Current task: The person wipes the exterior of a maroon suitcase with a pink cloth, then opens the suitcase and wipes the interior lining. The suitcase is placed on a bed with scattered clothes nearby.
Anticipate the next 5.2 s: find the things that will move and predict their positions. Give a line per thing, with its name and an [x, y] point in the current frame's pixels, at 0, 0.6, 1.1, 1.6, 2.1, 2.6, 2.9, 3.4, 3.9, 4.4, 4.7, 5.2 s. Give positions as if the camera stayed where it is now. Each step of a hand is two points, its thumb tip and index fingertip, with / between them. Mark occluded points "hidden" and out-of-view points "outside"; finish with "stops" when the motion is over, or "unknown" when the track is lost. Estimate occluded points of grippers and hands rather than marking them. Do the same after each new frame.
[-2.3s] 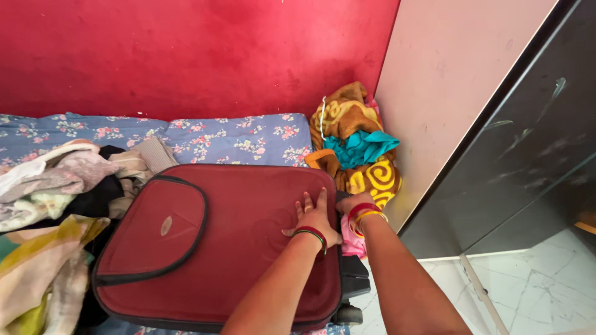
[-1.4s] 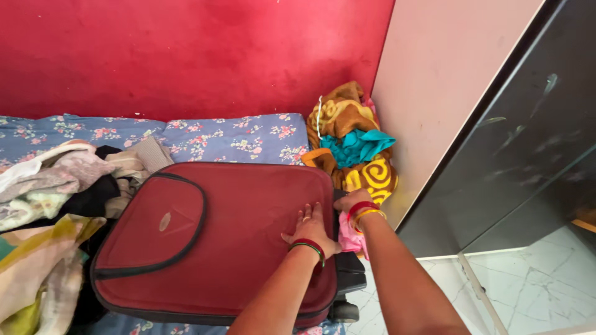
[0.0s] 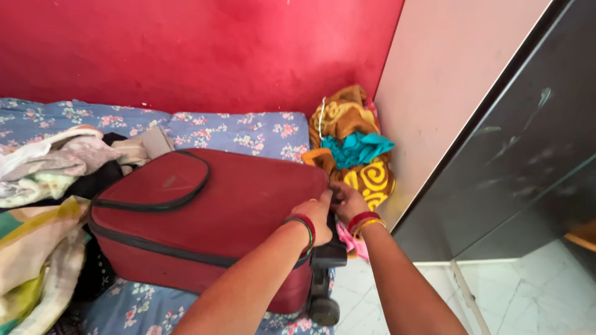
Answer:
maroon wheeled suitcase: [216, 223] [186, 216] [266, 182] [288, 175] [268, 169] [270, 199] [274, 194] [268, 183] [267, 184] [242, 185] [217, 167] [186, 161]
pink cloth: [352, 242] [331, 215] [331, 103] [357, 109] [411, 77] [352, 127] [361, 141] [353, 126] [358, 125] [364, 148] [295, 183] [194, 195]
left hand: [322, 231]/[327, 194] [273, 205]/[301, 165] [205, 100]/[220, 45] [211, 100]/[226, 89] [234, 118]/[207, 99] [210, 142]/[203, 124] [211, 134]/[208, 119] [212, 125]/[210, 110] [223, 116]/[222, 100] [196, 97]/[162, 58] [174, 85]/[147, 79] [169, 94]/[171, 89]
right hand: [331, 206]/[333, 186] [307, 192]/[303, 184] [275, 97]/[277, 89] [313, 93]/[315, 86] [295, 87]/[305, 81] [303, 103]/[322, 91] [317, 116]/[320, 112] [303, 105]/[304, 106] [309, 106]/[305, 99] [298, 122]/[297, 102] [239, 134]/[274, 128] [176, 125]/[203, 125]

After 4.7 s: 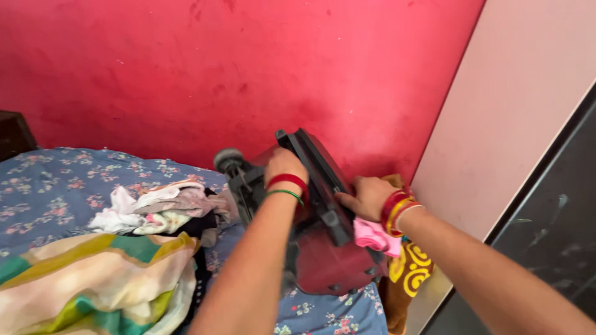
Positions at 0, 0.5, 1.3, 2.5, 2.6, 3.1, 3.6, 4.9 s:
maroon wheeled suitcase: [317, 219] [291, 211] [296, 229] [290, 232] [295, 232] [302, 230] [299, 234] [294, 232]
pink cloth: [376, 237] [298, 237] [326, 228] [314, 208] [316, 210] [328, 231] [328, 239] [317, 251]
left hand: [298, 159]/[278, 153] [289, 164]/[285, 160] [277, 202]/[267, 185] [269, 226]/[259, 193] [270, 226]/[262, 192] [282, 225]/[264, 195] [276, 227]/[265, 197] [279, 242]/[268, 203]
right hand: [340, 197]/[359, 196] [298, 185]/[310, 187] [294, 201]/[291, 181] [270, 190]/[276, 184] [275, 190]/[281, 183] [293, 196]/[293, 188] [292, 198]/[293, 192] [289, 229]/[273, 187]

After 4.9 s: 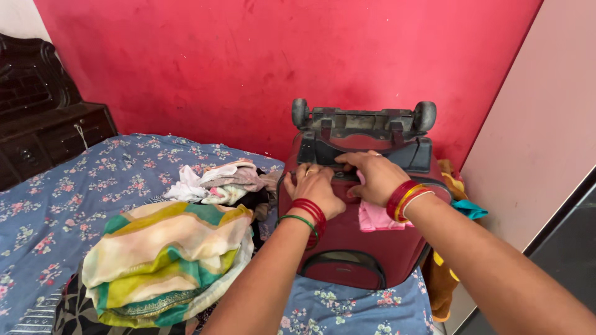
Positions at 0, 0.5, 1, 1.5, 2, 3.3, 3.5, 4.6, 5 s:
maroon wheeled suitcase: [356, 200] [351, 188] [371, 200] [360, 197] [361, 198] [361, 183] [363, 182] [338, 184] [334, 185]
pink cloth: [379, 216] [378, 216] [409, 206] [407, 205] [400, 205] [439, 186] [440, 184] [411, 203] [396, 184]
left hand: [342, 208]/[330, 175] [349, 212]/[331, 193] [388, 199]/[369, 176] [358, 189]/[348, 176] [354, 185]/[344, 178] [385, 187]/[377, 159] [381, 186]/[376, 157] [344, 163]/[341, 165] [345, 160]/[347, 154]
right hand: [352, 196]/[338, 158] [355, 201]/[343, 170] [384, 170]/[378, 168] [372, 175]/[372, 174] [368, 181]/[368, 175] [410, 158]/[410, 155] [412, 158]/[414, 154] [393, 169]/[394, 154] [370, 149]/[367, 146]

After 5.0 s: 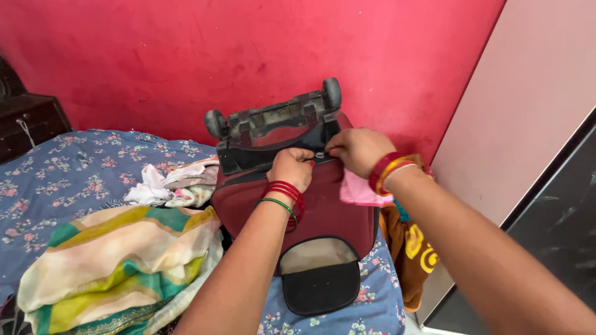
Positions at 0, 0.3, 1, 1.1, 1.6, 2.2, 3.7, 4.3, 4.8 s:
maroon wheeled suitcase: [298, 191] [297, 194] [298, 193] [300, 192] [302, 192] [304, 194] [355, 223] [346, 255] [334, 252]
pink cloth: [361, 191] [351, 191] [386, 191] [387, 189] [396, 186] [397, 192] [361, 177] [331, 248] [406, 275]
left hand: [309, 164]/[312, 157] [305, 164]/[306, 160] [319, 167]/[315, 169] [321, 168]/[317, 170] [331, 167]/[324, 164] [337, 169]/[331, 166] [285, 187]/[253, 190] [286, 232]/[266, 243] [285, 224]/[260, 205]
right hand: [334, 153]/[331, 150] [323, 157]/[324, 156] [351, 160]/[349, 159] [352, 160]/[350, 160] [357, 160]/[354, 158] [358, 162]/[357, 161] [337, 153]/[338, 145] [319, 219]/[320, 217] [408, 254]/[425, 261]

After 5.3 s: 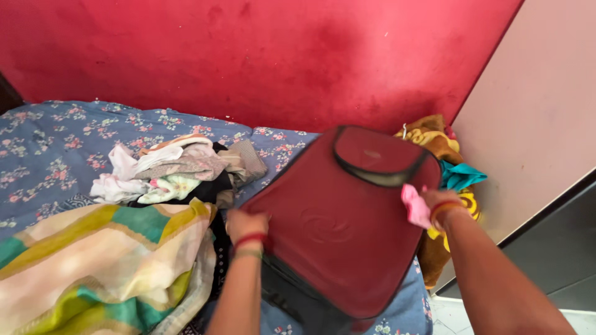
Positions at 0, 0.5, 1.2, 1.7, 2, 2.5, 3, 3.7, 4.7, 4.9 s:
maroon wheeled suitcase: [337, 225] [362, 206] [357, 215] [341, 219] [339, 218] [341, 224] [340, 220] [342, 221] [358, 226] [352, 228]
pink cloth: [415, 207] [372, 233] [414, 253] [414, 261] [413, 270] [399, 301] [399, 303] [403, 304] [336, 299] [338, 288]
left hand: [266, 213]/[236, 211] [361, 264]/[372, 263] [312, 210]/[293, 214] [345, 255]/[348, 269] [357, 272]/[360, 279] [354, 270]/[355, 282] [361, 273]/[360, 279] [292, 245]/[290, 254] [256, 221]/[259, 224] [255, 223]/[255, 227]
right hand: [420, 195]/[427, 200] [347, 223]/[354, 212] [414, 227]/[411, 235] [407, 244]/[418, 227] [403, 253]/[411, 231] [379, 283]/[380, 262] [383, 283]/[385, 264] [387, 284]/[389, 265] [308, 291]/[304, 278] [299, 279]/[310, 266]

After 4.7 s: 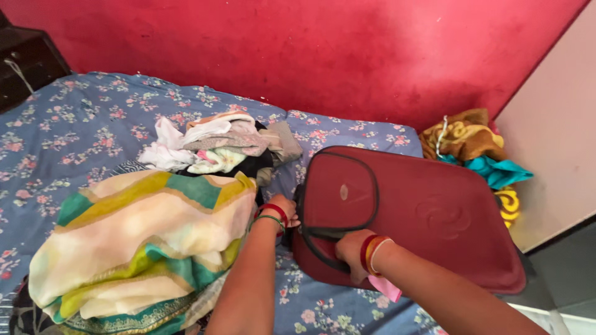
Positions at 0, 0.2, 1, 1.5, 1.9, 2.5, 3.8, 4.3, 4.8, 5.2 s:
maroon wheeled suitcase: [402, 219] [398, 220] [407, 226] [406, 227] [396, 214] [405, 221] [401, 227] [414, 231] [405, 248] [412, 254]
pink cloth: [385, 286] [388, 275] [359, 266] [375, 248] [383, 230] [393, 209] [398, 228] [383, 198] [458, 310] [548, 295]
left hand: [294, 207]/[296, 210] [295, 208]/[294, 213] [302, 230]/[302, 237] [301, 207]/[295, 211] [295, 190]/[293, 195] [302, 192]/[300, 194] [323, 173]/[322, 167] [339, 227]/[322, 183] [305, 197]/[302, 196] [306, 170]/[310, 176]
right hand: [356, 276]/[351, 263] [350, 263]/[360, 252] [344, 240]/[340, 231] [349, 230]/[339, 218] [370, 220]/[368, 206] [354, 225]/[336, 215] [382, 229]/[364, 230] [362, 165]/[355, 152] [404, 274]/[420, 238] [456, 267]/[465, 250]

